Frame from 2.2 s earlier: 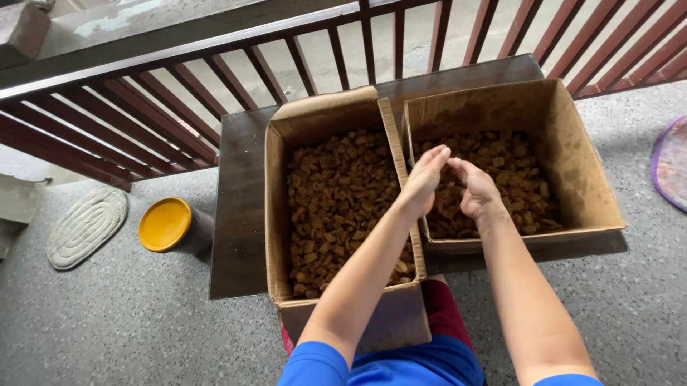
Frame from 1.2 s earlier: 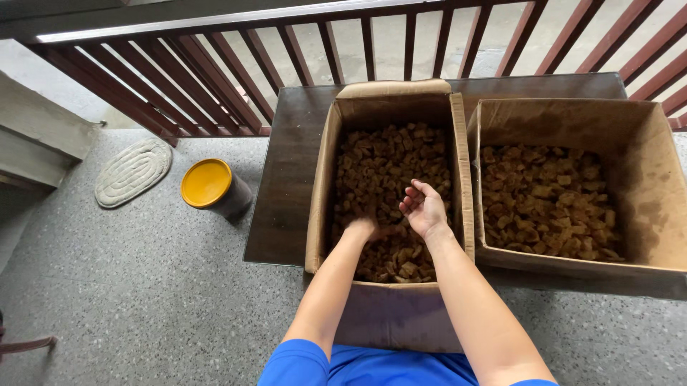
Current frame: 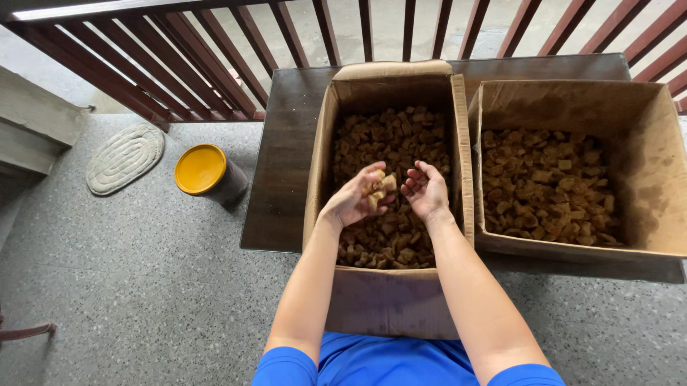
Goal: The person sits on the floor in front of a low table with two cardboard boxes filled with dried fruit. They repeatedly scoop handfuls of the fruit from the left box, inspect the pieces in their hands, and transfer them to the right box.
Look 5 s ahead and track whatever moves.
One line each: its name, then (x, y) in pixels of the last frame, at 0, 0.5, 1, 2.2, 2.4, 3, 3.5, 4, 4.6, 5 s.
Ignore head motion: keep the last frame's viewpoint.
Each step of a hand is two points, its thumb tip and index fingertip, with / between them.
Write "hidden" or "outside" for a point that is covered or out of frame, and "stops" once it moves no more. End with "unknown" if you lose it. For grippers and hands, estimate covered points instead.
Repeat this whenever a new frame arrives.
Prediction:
handful of brown dried fruit: (381, 188) (389, 182) (370, 174) (402, 190) (396, 182) (398, 185) (395, 185) (403, 182) (397, 182) (393, 192)
left hand: (378, 176)/(385, 167) (385, 164)/(393, 153) (364, 163)/(367, 154) (400, 171)/(407, 165) (373, 157)/(390, 161) (385, 164)/(392, 159) (389, 164)/(402, 161) (395, 170)/(398, 158) (364, 168)/(374, 159) (383, 170)/(397, 161)
right hand: (424, 164)/(418, 165) (422, 160)/(402, 165) (408, 169)/(400, 168) (428, 154)/(402, 157) (431, 159)/(411, 161) (422, 158)/(398, 164) (420, 159)/(402, 165) (421, 160)/(404, 168) (433, 156)/(406, 157) (414, 160)/(386, 169)

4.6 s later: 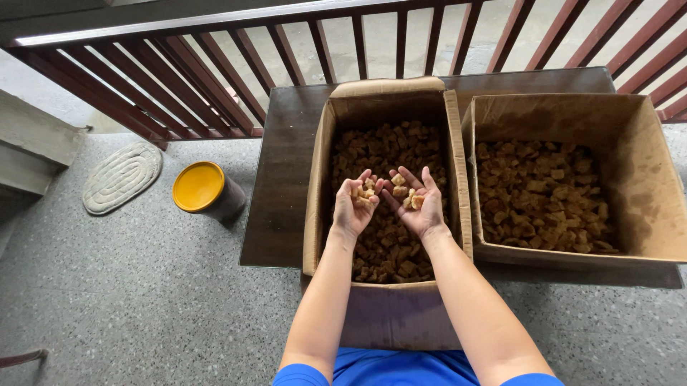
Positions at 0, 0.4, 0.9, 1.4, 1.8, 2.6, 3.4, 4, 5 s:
handful of brown dried fruit: (393, 193) (390, 203) (395, 194) (403, 197) (404, 194) (400, 198) (399, 196) (406, 192) (407, 190)
left hand: (360, 180)/(370, 171) (379, 182)/(392, 173) (347, 173)/(361, 173) (397, 187)/(393, 166) (362, 174)/(374, 165) (374, 177)/(371, 170) (384, 180)/(378, 170) (367, 179)/(360, 163) (382, 183)/(381, 164)
right hand: (428, 167)/(401, 168) (409, 172)/(382, 181) (418, 171)/(404, 175) (432, 169)/(394, 170) (423, 169)/(403, 170) (417, 171)/(392, 174) (427, 170)/(396, 172) (420, 175)/(402, 171) (427, 176)/(403, 167)

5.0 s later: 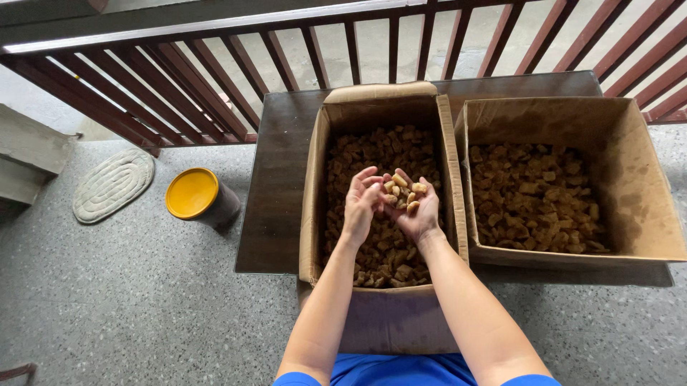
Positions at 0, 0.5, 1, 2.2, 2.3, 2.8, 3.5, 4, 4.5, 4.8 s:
handful of brown dried fruit: (403, 193) (402, 194) (417, 189) (408, 192) (403, 194) (401, 195) (398, 192) (393, 193) (391, 197) (398, 192)
left hand: (377, 186)/(376, 168) (372, 183)/(360, 166) (391, 203)/(385, 186) (356, 174)/(371, 167) (378, 178)/(382, 165) (402, 199)/(386, 171) (354, 191)/(356, 169) (362, 186)/(358, 171) (356, 182)/(350, 171) (351, 180)/(349, 174)
right hand: (422, 179)/(398, 170) (424, 177)/(397, 172) (434, 171)/(422, 165) (428, 178)/(411, 170) (424, 178)/(407, 170) (419, 179)/(399, 174) (424, 174)/(401, 168) (418, 177)/(396, 173) (409, 179)/(388, 175) (422, 174)/(402, 168)

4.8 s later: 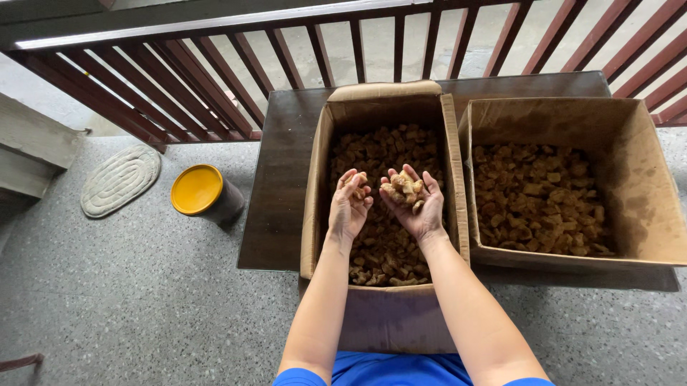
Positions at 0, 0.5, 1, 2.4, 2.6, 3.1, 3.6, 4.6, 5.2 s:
handful of brown dried fruit: (401, 190) (405, 190) (403, 192) (411, 194) (413, 190) (403, 194) (405, 193) (521, 186) hidden
left hand: (355, 177)/(353, 171) (360, 183)/(363, 171) (405, 185)/(407, 177) (403, 159)/(401, 157) (421, 174)/(403, 160) (365, 164)/(371, 156) (358, 170)/(368, 164) (503, 160)/(507, 163) (356, 171)/(351, 164)
right hand: (426, 172)/(406, 166) (431, 174)/(414, 168) (419, 174)/(401, 175) (424, 177)/(400, 169) (423, 176)/(398, 169) (429, 177)/(407, 168) (434, 178)/(412, 168) (551, 164)/(528, 160) (485, 154)/(483, 155)

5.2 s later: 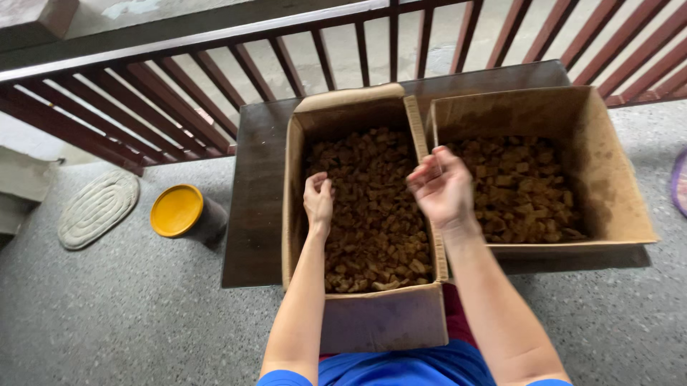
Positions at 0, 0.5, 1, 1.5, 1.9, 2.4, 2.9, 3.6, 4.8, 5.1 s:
left hand: (328, 182)/(322, 175) (346, 169)/(324, 152) (364, 185)/(351, 161) (368, 207)/(364, 189) (397, 166)/(385, 136) (385, 190)/(373, 162) (355, 175)/(345, 151) (358, 208)/(348, 183) (354, 183)/(343, 167) (360, 203)/(349, 189)
right hand: (444, 156)/(441, 158) (380, 192)/(377, 196) (382, 189)/(382, 191) (395, 187)/(395, 186) (395, 187)/(397, 186) (397, 184)/(400, 182) (372, 165)/(386, 149) (352, 198)/(370, 183) (361, 188)/(367, 168) (367, 213)/(372, 196)

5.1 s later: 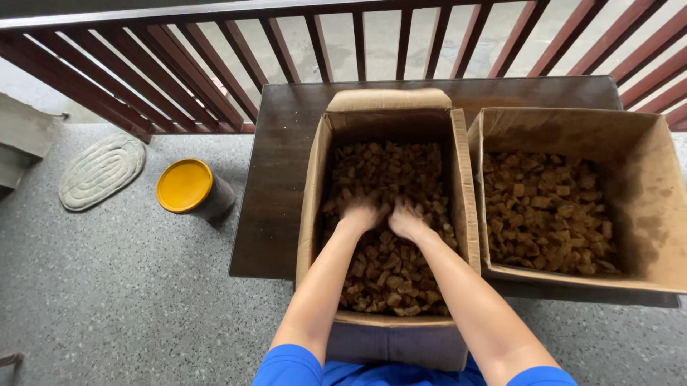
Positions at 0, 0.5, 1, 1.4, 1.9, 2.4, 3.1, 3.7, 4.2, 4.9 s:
few brown dried fruit pieces: hidden hidden hidden hidden hidden hidden hidden (407, 229) (418, 208) (432, 210)
left hand: (389, 206)/(378, 189) (386, 266)/(386, 244) (373, 175)/(356, 150) (384, 180)/(377, 165) (383, 194)/(374, 178) (394, 231)/(385, 217) (379, 218)/(372, 209) (381, 253)/(381, 230) (388, 224)/(386, 209) (399, 258)/(411, 229)
right hand: (394, 216)/(400, 198) (398, 265)/(400, 252) (402, 177)/(413, 153) (393, 173)/(397, 166) (383, 202)/(388, 175) (391, 238)/(386, 218) (414, 238)/(400, 224) (406, 229)/(400, 216) (429, 202)/(413, 196) (461, 195)/(429, 189)

